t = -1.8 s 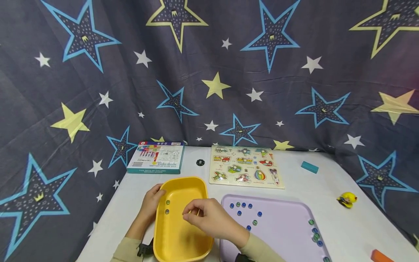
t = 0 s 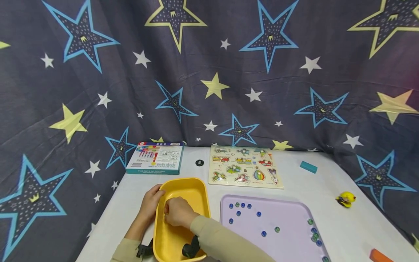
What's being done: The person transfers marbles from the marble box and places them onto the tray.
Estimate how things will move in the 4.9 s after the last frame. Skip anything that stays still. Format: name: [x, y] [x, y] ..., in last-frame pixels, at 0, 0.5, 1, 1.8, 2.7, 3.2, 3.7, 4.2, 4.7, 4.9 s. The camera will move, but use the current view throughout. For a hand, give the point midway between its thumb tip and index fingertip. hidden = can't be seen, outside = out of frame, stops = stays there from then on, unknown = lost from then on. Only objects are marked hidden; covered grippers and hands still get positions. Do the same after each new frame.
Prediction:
blue glass marble: hidden hidden hidden [238, 210] [240, 221] [248, 221] stops
right hand: [171, 219] [169, 218] [182, 208] [242, 213] [247, 224] [249, 219] [215, 200] [175, 199] [173, 199] [172, 202]

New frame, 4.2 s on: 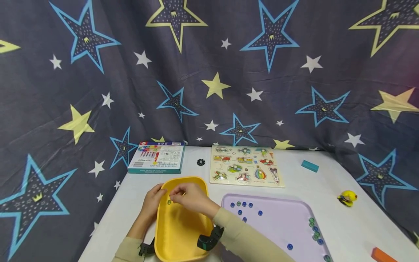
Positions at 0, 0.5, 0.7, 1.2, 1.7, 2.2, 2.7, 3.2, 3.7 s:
green glass marble: [169, 202] [169, 202] hidden hidden hidden hidden [244, 212] [243, 222] [243, 222]
right hand: [176, 199] [174, 199] [173, 201] [174, 204] [174, 206] [206, 202] [247, 214] [250, 223] [248, 225]

